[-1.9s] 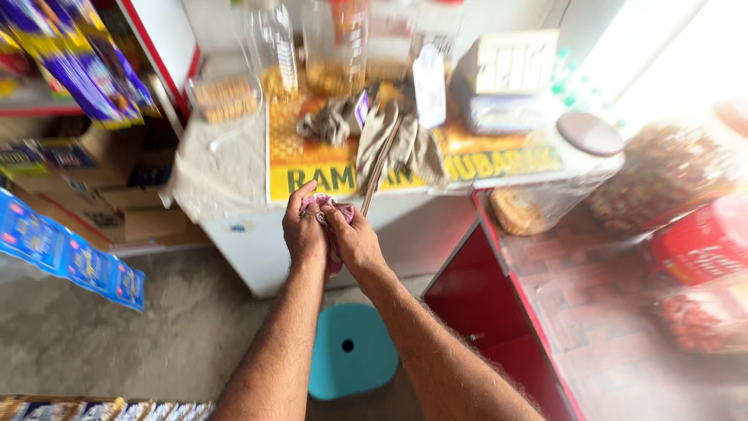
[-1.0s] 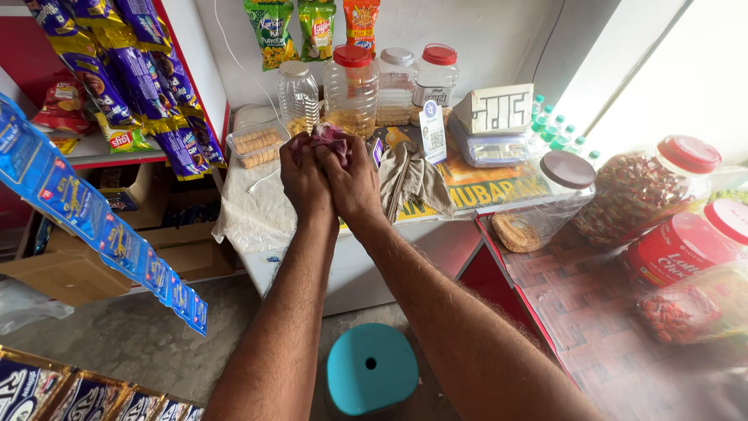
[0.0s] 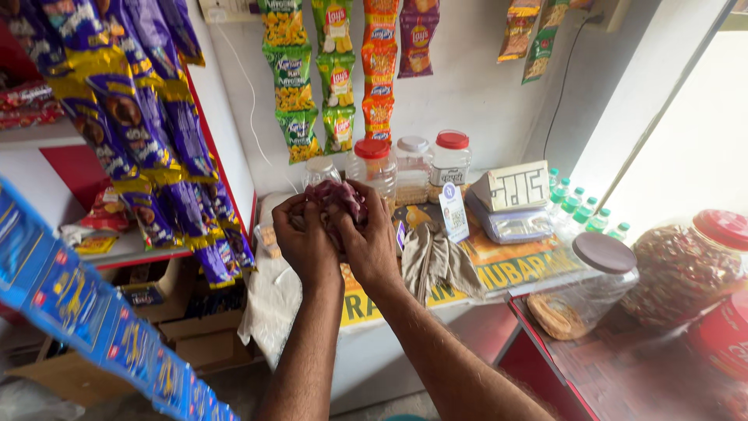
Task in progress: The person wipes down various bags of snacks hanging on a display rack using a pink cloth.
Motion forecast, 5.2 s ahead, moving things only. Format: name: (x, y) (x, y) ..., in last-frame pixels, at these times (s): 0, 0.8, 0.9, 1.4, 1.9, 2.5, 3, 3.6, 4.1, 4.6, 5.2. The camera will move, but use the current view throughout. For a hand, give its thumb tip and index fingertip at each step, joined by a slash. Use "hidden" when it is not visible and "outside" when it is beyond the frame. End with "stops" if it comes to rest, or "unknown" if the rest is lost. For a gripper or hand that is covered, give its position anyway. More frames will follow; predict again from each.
pink cloth: (333, 201) (333, 79) (330, 58) outside outside outside outside outside outside outside outside
left hand: (309, 201)/(304, 197) (324, 92)/(319, 74) (320, 66)/(311, 46) outside outside outside outside outside outside outside outside
right hand: (337, 211)/(350, 186) (340, 90)/(341, 82) (337, 62)/(339, 58) outside outside outside outside outside outside outside outside

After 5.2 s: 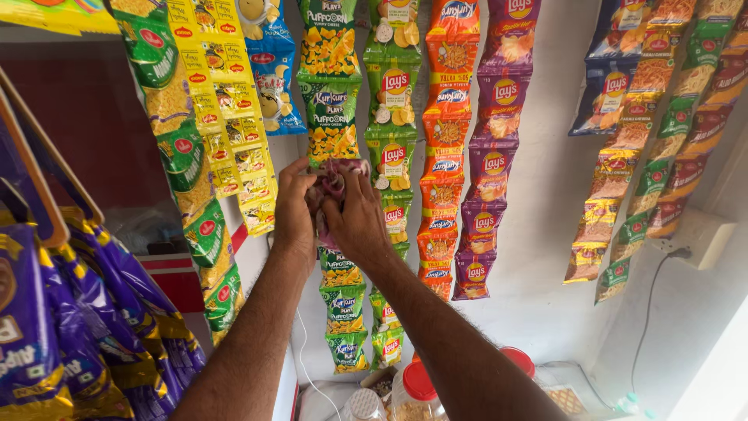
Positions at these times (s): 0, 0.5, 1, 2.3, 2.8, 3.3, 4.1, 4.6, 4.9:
pink cloth: (335, 180) (313, 158) (298, 125) (284, 128) (274, 95) (281, 76) (281, 68) (281, 28) (267, 55)
strip of blue potato chip bags: (271, 64) (271, 64) (271, 64) (271, 64) (271, 64) (271, 64) (289, 47) (293, 61) (281, 32)
left hand: (308, 181)/(311, 162) (288, 154)/(294, 138) (278, 136)/(276, 123) (271, 152)/(265, 127) (261, 117)/(256, 105) (256, 90)/(239, 78) (246, 72)/(252, 75) (224, 54)/(238, 61) (214, 50)/(232, 57)
right hand: (332, 201)/(339, 175) (316, 178)/(316, 135) (301, 153)/(303, 130) (282, 157)/(285, 133) (278, 126)/(274, 100) (283, 105)/(277, 82) (282, 101)/(276, 71) (279, 68)/(275, 35) (263, 94)/(257, 58)

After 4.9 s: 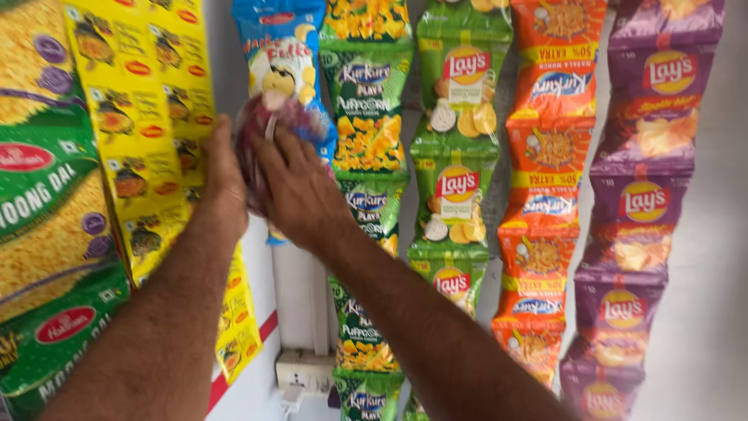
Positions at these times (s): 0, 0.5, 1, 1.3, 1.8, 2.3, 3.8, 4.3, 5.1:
pink cloth: (275, 129) (260, 17) (270, 131) (295, 96) (290, 109) (307, 175) outside outside (343, 101)
strip of blue potato chip bags: (284, 94) (294, 144) (268, 89) (284, 84) (264, 91) (280, 105) (299, 43) stops
strip of green Kurkure Puffcorn bags: (369, 199) (369, 199) (369, 199) (369, 199) (369, 199) (369, 199) (380, 113) (380, 123) (383, 187)
left hand: (216, 120)/(252, 129) (244, 100)/(275, 108) (216, 96)/(253, 96) (252, 121)/(270, 118) (253, 134)/(264, 129) (269, 150)/(241, 137) (336, 53)/(343, 53) (329, 54)/(339, 55) (336, 88)/(358, 103)
right hand: (266, 183)/(256, 132) (245, 31)/outside (254, 181)/(249, 157) (272, 151)/(281, 100) (269, 175)/(277, 146) (288, 216)/(300, 203) outside (370, 25)/outside (362, 147)/(365, 120)

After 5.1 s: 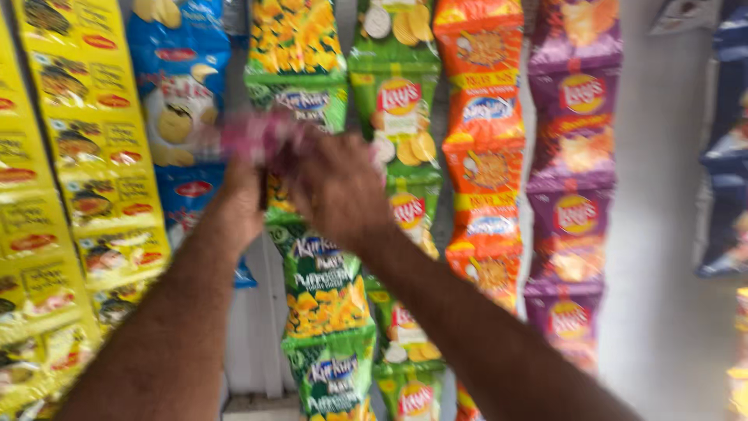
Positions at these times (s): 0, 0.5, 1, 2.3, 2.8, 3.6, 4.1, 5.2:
pink cloth: (271, 140) (278, 136) (290, 122) (291, 320) (300, 278) (268, 381) outside (309, 400)
strip of green Kurkure Puffcorn bags: (313, 234) (312, 280) (305, 260) (299, 274) (299, 307) (301, 376) outside outside
left hand: (266, 125)/(292, 138) (245, 165)/(287, 166) (250, 165)/(298, 167) (262, 302)/(303, 299) (268, 314)/(306, 313) (274, 365)/(304, 344) outside/(316, 408) outside
right hand: (297, 185)/(298, 158) (269, 184)/(283, 144) (291, 162)/(297, 113) (296, 346)/(269, 328) (303, 331)/(304, 279) (295, 412)/(296, 386) outside outside

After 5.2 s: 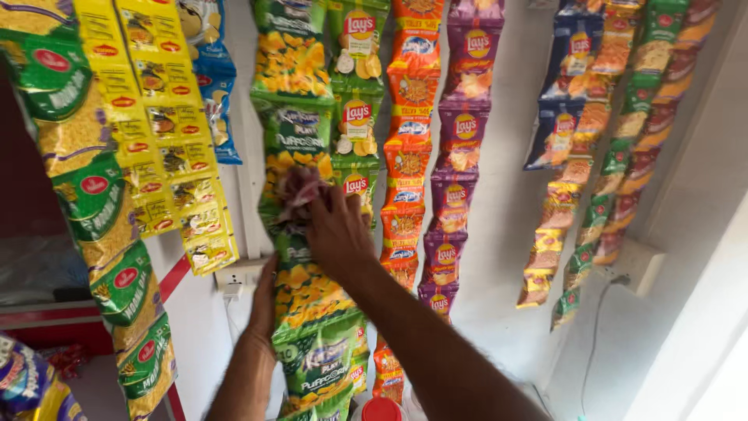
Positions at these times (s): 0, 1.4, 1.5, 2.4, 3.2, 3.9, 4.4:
pink cloth: (302, 193) (260, 268) (265, 263) (282, 280) (274, 307) (257, 330) (298, 303)
strip of green Kurkure Puffcorn bags: (299, 210) (287, 229) (296, 227) (296, 245) (288, 256) (270, 257) (274, 254)
left hand: (278, 256)/(311, 259) (248, 292)/(290, 294) (257, 299)/(310, 308) (271, 315)/(303, 311) (258, 310)/(288, 302) (251, 314)/(279, 301) (267, 317)/(291, 300)
right hand: (309, 233)/(307, 208) (267, 293)/(262, 260) (271, 290)/(271, 255) (299, 309)/(291, 292) (268, 342)/(261, 320) (258, 384)/(252, 354) (275, 347)/(294, 285)

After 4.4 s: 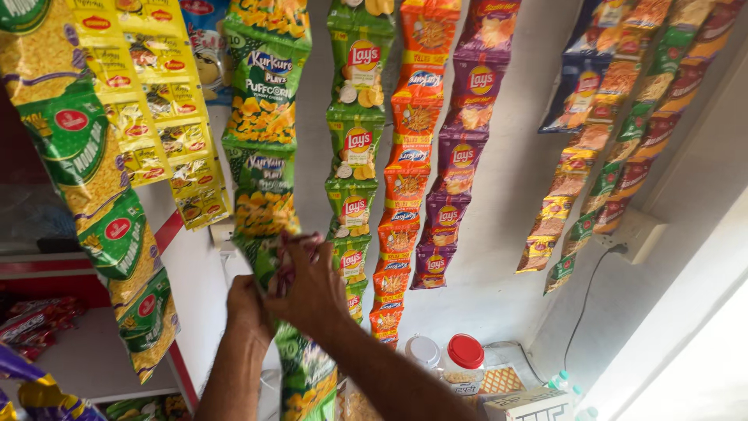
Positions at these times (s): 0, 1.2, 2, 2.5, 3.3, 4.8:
pink cloth: (292, 257) (302, 240) (271, 238) (249, 216) (258, 211) (273, 249)
strip of green Kurkure Puffcorn bags: (267, 205) (247, 201) (247, 193) (261, 177) (260, 170) (268, 182)
left hand: (259, 269)/(284, 253) (252, 257)/(291, 240) (224, 248)/(273, 237) (253, 244)/(277, 227) (225, 244)/(277, 224) (230, 257)/(259, 238)
right hand: (267, 300)/(289, 238) (290, 258)/(293, 225) (258, 278)/(273, 226) (252, 264)/(247, 234) (261, 253)/(265, 225) (261, 283)/(277, 244)

